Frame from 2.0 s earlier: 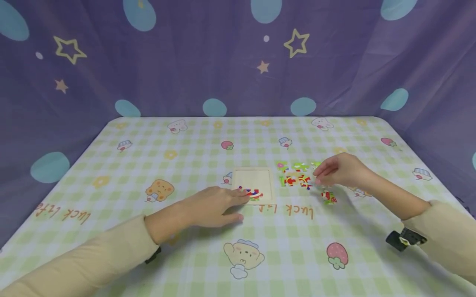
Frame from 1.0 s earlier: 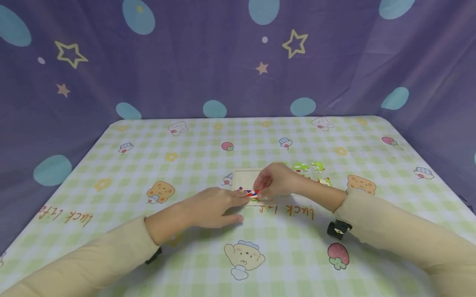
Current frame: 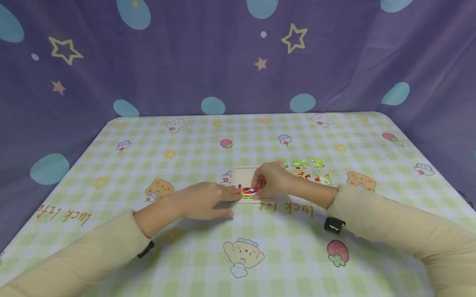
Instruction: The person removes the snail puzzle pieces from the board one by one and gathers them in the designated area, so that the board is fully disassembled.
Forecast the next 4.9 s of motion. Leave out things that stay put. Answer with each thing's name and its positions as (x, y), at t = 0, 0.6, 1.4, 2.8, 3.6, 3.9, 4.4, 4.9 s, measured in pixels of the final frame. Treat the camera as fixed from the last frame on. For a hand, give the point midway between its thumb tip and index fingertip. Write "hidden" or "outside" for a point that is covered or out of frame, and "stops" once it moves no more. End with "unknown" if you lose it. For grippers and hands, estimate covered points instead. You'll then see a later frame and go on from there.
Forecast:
red, white and blue puzzle piece: (250, 192) (250, 192) (260, 192) (309, 196) stops
right hand: (249, 194) (251, 193) (257, 189) (306, 191) (303, 183) (283, 184) (255, 191) (240, 192)

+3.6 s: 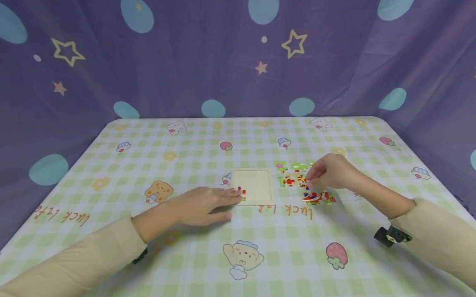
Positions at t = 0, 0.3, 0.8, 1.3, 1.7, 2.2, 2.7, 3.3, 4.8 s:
green and red corner puzzle piece: (241, 194) (241, 194) (241, 194) (241, 194) (241, 194) (241, 194) (240, 194) (239, 193) (281, 192)
left hand: (232, 207) (232, 207) (232, 208) (233, 204) (230, 194) (232, 185) (233, 185) unknown
right hand: (302, 185) (283, 186) (255, 193) (240, 194) (239, 195) (239, 193) (239, 191) (235, 189) (275, 188)

